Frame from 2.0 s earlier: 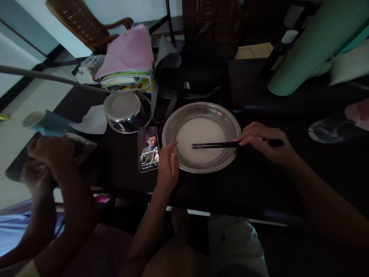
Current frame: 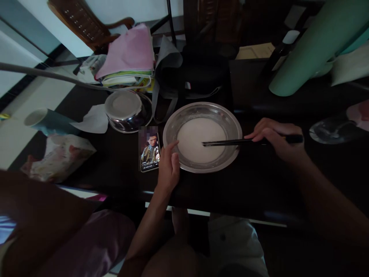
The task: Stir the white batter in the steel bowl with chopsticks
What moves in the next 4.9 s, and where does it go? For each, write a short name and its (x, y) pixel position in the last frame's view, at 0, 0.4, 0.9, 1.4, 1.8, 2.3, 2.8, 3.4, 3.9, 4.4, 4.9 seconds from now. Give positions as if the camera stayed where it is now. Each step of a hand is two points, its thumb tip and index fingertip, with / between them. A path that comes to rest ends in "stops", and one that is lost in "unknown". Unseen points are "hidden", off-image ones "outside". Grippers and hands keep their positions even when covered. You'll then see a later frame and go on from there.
pair of black chopsticks: (253, 141) (248, 145) (238, 140) (255, 144) (249, 145) (239, 140) (253, 143) (245, 139) (250, 143) (238, 142) (252, 140)
right hand: (253, 132)/(247, 144) (252, 133)/(246, 146) (248, 137)/(243, 145) (256, 132)/(249, 147) (252, 135)/(247, 146) (248, 137)/(244, 145) (254, 132)/(249, 146) (251, 135)/(245, 145) (253, 133)/(247, 145) (247, 138)/(243, 146) (255, 130)/(248, 143)

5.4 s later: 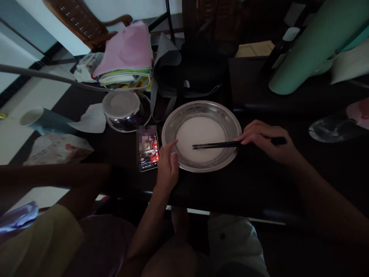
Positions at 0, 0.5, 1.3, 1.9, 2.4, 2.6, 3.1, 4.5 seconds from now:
pair of black chopsticks: (239, 144) (246, 137) (254, 141) (245, 137) (248, 144) (244, 138) (246, 141) (236, 142)
left hand: (175, 152)/(178, 141) (175, 152)/(178, 141) (175, 152)/(178, 142) (175, 152)/(178, 141) (174, 152)/(178, 141) (174, 152)/(177, 142) (173, 153)/(169, 141) (173, 152)/(177, 142)
right hand: (249, 136)/(244, 145) (252, 132)/(246, 142) (255, 130)/(249, 143) (250, 133)/(245, 143) (252, 133)/(246, 145) (251, 133)/(246, 143) (253, 131)/(249, 144) (247, 137)/(242, 144)

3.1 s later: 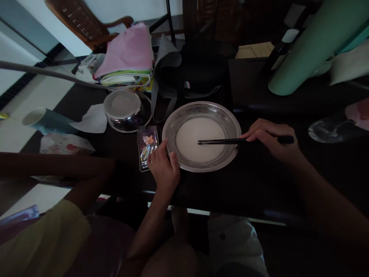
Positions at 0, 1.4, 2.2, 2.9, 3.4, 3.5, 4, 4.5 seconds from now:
pair of black chopsticks: (246, 141) (236, 142) (242, 137) (241, 140) (252, 143) (238, 146) (245, 139) (248, 147)
left hand: (173, 153)/(169, 141) (174, 152)/(177, 142) stops
right hand: (252, 131)/(248, 144) (246, 137)/(242, 145) (250, 134)/(245, 143) (249, 135)/(245, 145) (254, 131)/(249, 146) (247, 138)/(243, 147) (251, 133)/(247, 144) (252, 135)/(247, 148)

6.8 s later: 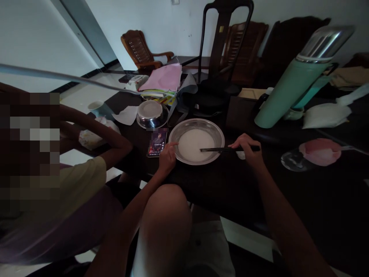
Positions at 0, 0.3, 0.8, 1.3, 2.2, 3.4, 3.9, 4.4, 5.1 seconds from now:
pair of black chopsticks: (230, 149) (227, 146) (226, 148) (215, 148) (218, 144) (220, 149) (219, 145) (222, 144) (225, 146)
left hand: (171, 146)/(178, 145) (171, 146)/(178, 144) (172, 147)/(178, 144) (172, 148)/(178, 145) (173, 149)/(178, 145) (174, 149)/(178, 145) (174, 150)/(174, 141) (174, 147)/(173, 135) (174, 149)/(177, 142)
right hand: (235, 139)/(229, 150) (230, 140)/(227, 148) (230, 136)/(225, 148) (222, 140)/(219, 146) (225, 141)/(222, 148) (226, 140)/(223, 150) (224, 140)/(222, 148) (226, 140)/(223, 148) (229, 139)/(225, 148)

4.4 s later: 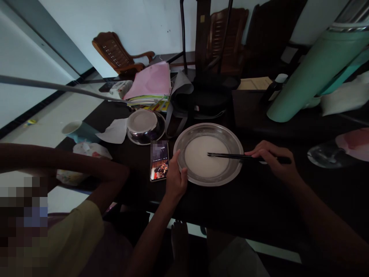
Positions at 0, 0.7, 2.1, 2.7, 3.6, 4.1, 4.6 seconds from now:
pair of black chopsticks: (249, 157) (254, 158) (251, 159) (243, 157) (251, 162) (242, 160) (252, 159)
left hand: (185, 169)/(180, 151) (185, 171)/(186, 158) stops

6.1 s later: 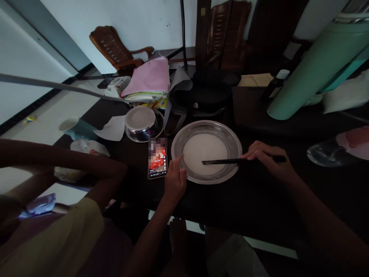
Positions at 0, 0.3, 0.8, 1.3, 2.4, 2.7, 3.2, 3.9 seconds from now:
pair of black chopsticks: (244, 161) (248, 159) (238, 160) (244, 155) (242, 155) (237, 158) (246, 159) (245, 156)

